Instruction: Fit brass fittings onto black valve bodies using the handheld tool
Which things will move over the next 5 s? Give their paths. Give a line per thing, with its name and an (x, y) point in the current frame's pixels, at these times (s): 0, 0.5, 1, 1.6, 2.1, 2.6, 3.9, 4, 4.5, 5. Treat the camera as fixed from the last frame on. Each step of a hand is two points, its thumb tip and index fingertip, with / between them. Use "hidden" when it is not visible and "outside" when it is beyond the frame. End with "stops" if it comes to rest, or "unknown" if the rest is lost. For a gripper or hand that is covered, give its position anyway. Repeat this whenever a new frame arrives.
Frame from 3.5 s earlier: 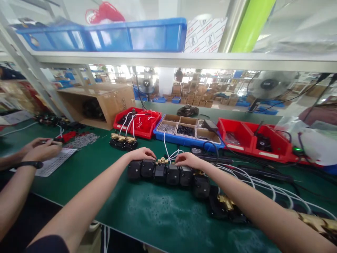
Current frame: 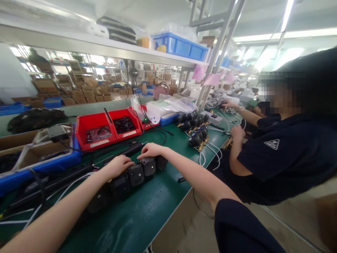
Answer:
black valve body: (136, 176) (135, 177) (135, 173) (121, 186) (126, 183) hidden hidden hidden (145, 170) (145, 170)
black valve body: (149, 167) (148, 165) (148, 164) (137, 177) (142, 174) hidden hidden hidden (150, 164) (150, 164)
black valve body: (161, 162) (166, 158) (156, 157) (148, 166) (153, 165) hidden hidden hidden (153, 160) (153, 160)
left hand: (135, 161)/(132, 166) (138, 186)/(137, 162) (146, 171)/(145, 159) (128, 192)/(126, 167) (139, 184)/(135, 167) outside outside outside outside unknown
right hand: (137, 154)/(142, 154) (163, 161)/(162, 151) (153, 161)/(150, 153) (151, 175)/(142, 156) (156, 168)/(146, 158) (84, 240)/(59, 220) outside outside outside outside

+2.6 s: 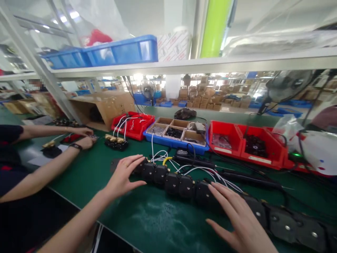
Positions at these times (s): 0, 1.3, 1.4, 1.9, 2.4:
black valve body: (116, 167) (129, 169) (132, 171) (138, 175) hidden
black valve body: (136, 169) (139, 170) (141, 171) (149, 177) (153, 181)
black valve body: (148, 172) (145, 172) (147, 173) (158, 180) (163, 184)
left hand: (145, 182)/(146, 159) (134, 173)/(138, 160) (136, 175)/(140, 162) (141, 177)/(147, 166) unknown
right hand: (209, 213)/(208, 186) (147, 178)/(142, 161) (149, 179)/(145, 163) (156, 187)/(153, 167) (158, 192)/(156, 170)

